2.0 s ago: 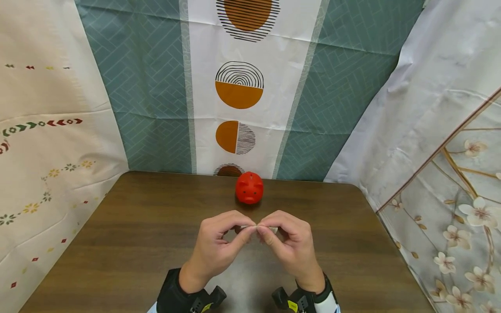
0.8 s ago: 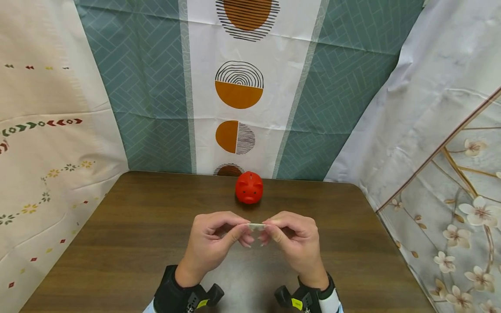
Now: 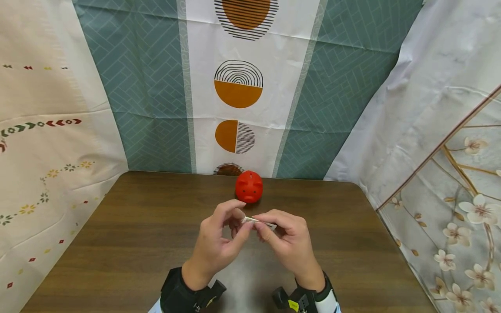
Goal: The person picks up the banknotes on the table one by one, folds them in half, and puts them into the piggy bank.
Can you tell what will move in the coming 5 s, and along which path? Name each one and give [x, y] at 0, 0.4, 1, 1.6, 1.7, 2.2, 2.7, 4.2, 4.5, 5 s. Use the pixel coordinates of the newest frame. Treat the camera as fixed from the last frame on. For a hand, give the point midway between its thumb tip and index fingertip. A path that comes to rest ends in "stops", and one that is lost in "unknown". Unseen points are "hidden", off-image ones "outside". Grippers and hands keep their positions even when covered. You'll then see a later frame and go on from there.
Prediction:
folded pale green banknote: [259, 223] [259, 225] [259, 225] [256, 223] [256, 222] [257, 220] [260, 221] [255, 213] [256, 222] [256, 223]
left hand: [247, 219] [251, 228] [250, 228] [244, 223] [245, 223] [249, 223] [250, 223] [245, 217] [249, 222] [251, 225]
right hand: [252, 225] [253, 228] [255, 229] [262, 224] [263, 224] [261, 224] [259, 223] [264, 221] [263, 221] [255, 226]

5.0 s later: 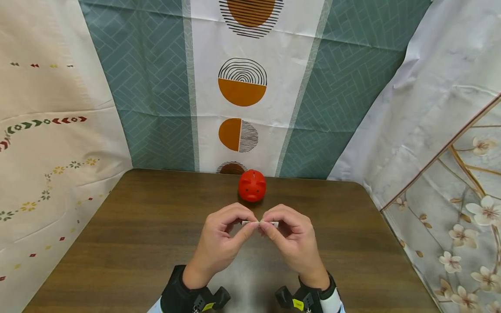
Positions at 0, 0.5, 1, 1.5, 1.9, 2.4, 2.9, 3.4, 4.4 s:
left hand: [255, 225] [250, 221] [248, 220] [255, 224] [251, 222] [249, 220] [246, 216] [255, 223] [250, 222]
right hand: [259, 227] [263, 223] [265, 223] [262, 224] [264, 221] [267, 221] [267, 220] [261, 223] [264, 222]

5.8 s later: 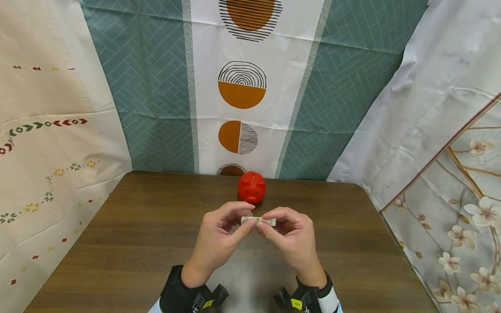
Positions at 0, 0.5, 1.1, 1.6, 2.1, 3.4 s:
folded pale green banknote: [258, 221] [259, 216] [261, 190] [256, 172] [255, 173] hidden
left hand: [252, 218] [247, 212] [247, 194] [251, 180] stops
right hand: [259, 223] [265, 220] [264, 194] [258, 169] [258, 170] [252, 171]

